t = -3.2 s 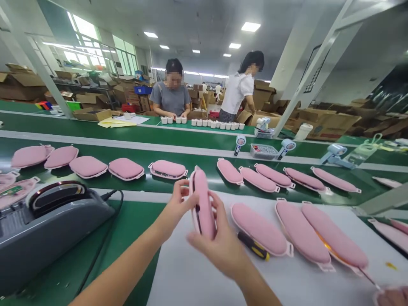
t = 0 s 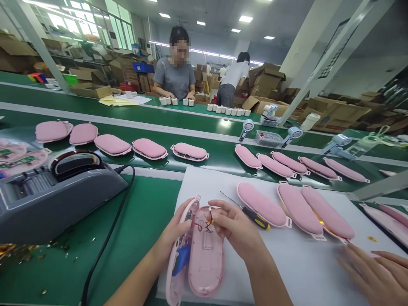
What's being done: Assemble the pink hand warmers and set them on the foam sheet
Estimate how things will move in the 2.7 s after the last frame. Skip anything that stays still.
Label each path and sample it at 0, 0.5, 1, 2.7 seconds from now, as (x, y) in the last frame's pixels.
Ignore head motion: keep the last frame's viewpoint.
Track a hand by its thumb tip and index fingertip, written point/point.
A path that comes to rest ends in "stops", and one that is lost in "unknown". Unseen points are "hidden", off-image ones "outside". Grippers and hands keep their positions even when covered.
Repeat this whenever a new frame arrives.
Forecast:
pink oval hand warmer: (196, 250) (194, 257) (193, 262) (190, 240)
left hand: (190, 219)/(197, 199) (190, 222)/(196, 200) (184, 224)/(192, 204) (186, 234)/(182, 200)
right hand: (211, 215)/(208, 208) (201, 221)/(202, 223) (200, 235)/(202, 242) (215, 224)/(206, 199)

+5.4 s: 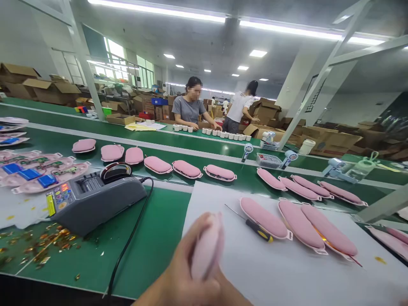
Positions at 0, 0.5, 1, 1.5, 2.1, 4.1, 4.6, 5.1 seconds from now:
pink oval hand warmer: (207, 248) (196, 265) (186, 264) (201, 230) (200, 232) (237, 173) (214, 164) (222, 170)
pink oval hand warmer: (187, 169) (187, 169) (187, 169) (187, 169) (187, 169) (206, 170) (200, 162) (204, 242)
left hand: (212, 277)/(207, 221) (193, 272)/(207, 224) (212, 230)/(216, 245) (193, 236)/(198, 231) (194, 245)/(197, 232) (201, 167)/(197, 169) (200, 159)/(194, 154) (205, 214)/(205, 214)

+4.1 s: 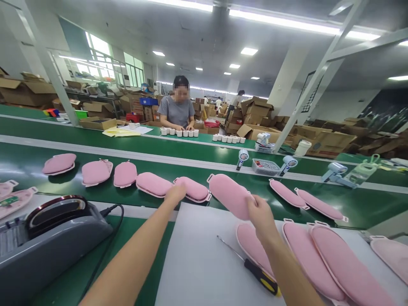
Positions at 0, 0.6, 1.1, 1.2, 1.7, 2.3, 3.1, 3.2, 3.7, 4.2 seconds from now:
pink oval hand warmer: (231, 196) (201, 184) (220, 241) stops
pink oval hand warmer: (193, 189) (182, 183) outside hidden outside outside outside outside outside outside
left hand: (187, 184)/(183, 186) (184, 179)/(177, 172) (182, 285)/(187, 265) outside/(187, 265) (182, 281)/(190, 287) (184, 292)/(193, 265) (184, 297)/(197, 263) (187, 297)/(199, 264) (190, 290)/(201, 263) unknown
right hand: (245, 197)/(240, 199) (204, 177)/(205, 177) outside/(187, 290) outside/(191, 298) outside (203, 294)/(205, 293) outside outside (207, 264)/(201, 250) (229, 270)/(222, 269)

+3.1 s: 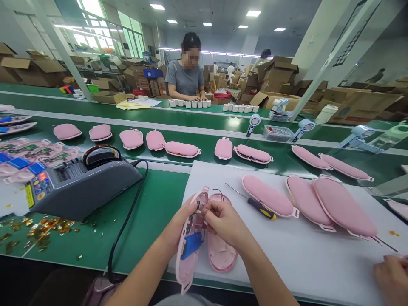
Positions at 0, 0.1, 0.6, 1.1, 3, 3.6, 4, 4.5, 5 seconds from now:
pink oval hand warmer: (204, 238) (204, 238) (208, 237) (208, 236) (206, 239) (205, 220) (207, 222) (207, 226) (204, 227)
right hand: (205, 216)/(204, 220) (205, 216)/(204, 220) (216, 193)/(211, 186) (233, 196)/(228, 197) (219, 210)/(223, 201) (212, 207)/(211, 193) (215, 210)/(213, 194) (215, 215)/(213, 200) (210, 215)/(204, 201)

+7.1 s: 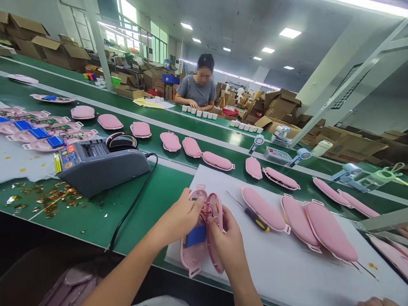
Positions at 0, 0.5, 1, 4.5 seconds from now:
pink oval hand warmer: (204, 232) (204, 233) (204, 233) (218, 241)
left hand: (200, 200)/(199, 218) (200, 210)/(205, 192) (204, 210)/(196, 188) (224, 275)/(222, 207)
right hand: (209, 215)/(211, 205) (205, 235)/(210, 205) (214, 228)/(215, 211) (243, 189)/(224, 213)

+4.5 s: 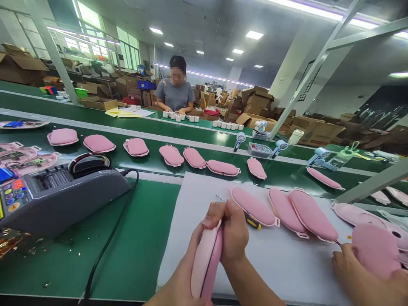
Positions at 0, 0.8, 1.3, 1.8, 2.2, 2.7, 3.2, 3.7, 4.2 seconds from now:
pink oval hand warmer: (207, 262) (195, 271) (187, 277) (180, 283) (192, 233) (190, 225) (190, 221) (190, 224) (214, 176)

